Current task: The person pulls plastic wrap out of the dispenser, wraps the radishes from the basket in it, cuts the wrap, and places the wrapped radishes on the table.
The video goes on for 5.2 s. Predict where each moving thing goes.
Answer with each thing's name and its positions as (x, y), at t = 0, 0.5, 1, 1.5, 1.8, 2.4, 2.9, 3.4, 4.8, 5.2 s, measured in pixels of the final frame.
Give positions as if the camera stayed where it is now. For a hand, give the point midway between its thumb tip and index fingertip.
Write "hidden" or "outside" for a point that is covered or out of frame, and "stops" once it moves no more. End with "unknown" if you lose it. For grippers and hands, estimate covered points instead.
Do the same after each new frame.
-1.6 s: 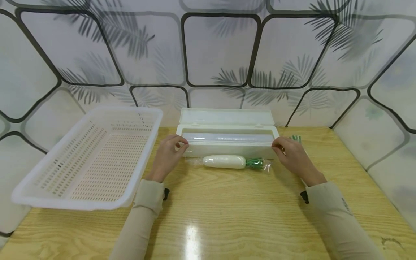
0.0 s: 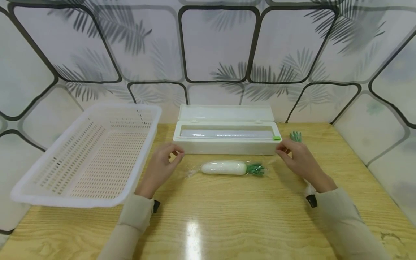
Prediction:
clear plastic wrap sheet: (229, 162) (229, 167) (229, 171) (228, 174) (228, 173) (228, 173) (228, 171) stops
left hand: (184, 154) (182, 169) (182, 181) (182, 185) (183, 184) (185, 175) (203, 170) (203, 172) (202, 164) (202, 167)
right hand: (276, 152) (277, 165) (278, 177) (273, 183) (271, 183) (274, 174) (256, 169) (256, 171) (260, 164) (260, 162)

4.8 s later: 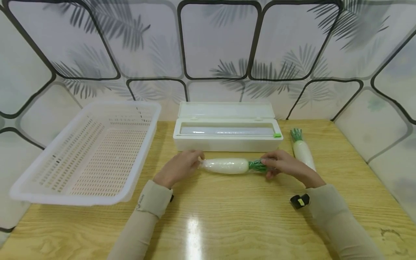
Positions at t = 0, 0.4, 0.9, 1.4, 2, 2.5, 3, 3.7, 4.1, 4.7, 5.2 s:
white radish with green leaves: (232, 166) (232, 166) (232, 164) (232, 164) (232, 163) (232, 164) (233, 161) (246, 159) (261, 160) (279, 156) (288, 155)
clear plastic wrap sheet: (231, 166) (231, 166) (231, 165) (231, 165) (232, 164) (231, 164) (233, 161) (246, 159) (261, 161) (278, 156) (288, 156)
left hand: (202, 162) (202, 164) (202, 168) (200, 164) (201, 157) (199, 155) (206, 159) (223, 166) (242, 169) (263, 171) (278, 174)
right hand: (260, 162) (260, 159) (265, 158) (264, 160) (265, 160) (264, 160) (265, 159) (277, 148) (291, 140) (296, 134) (296, 129)

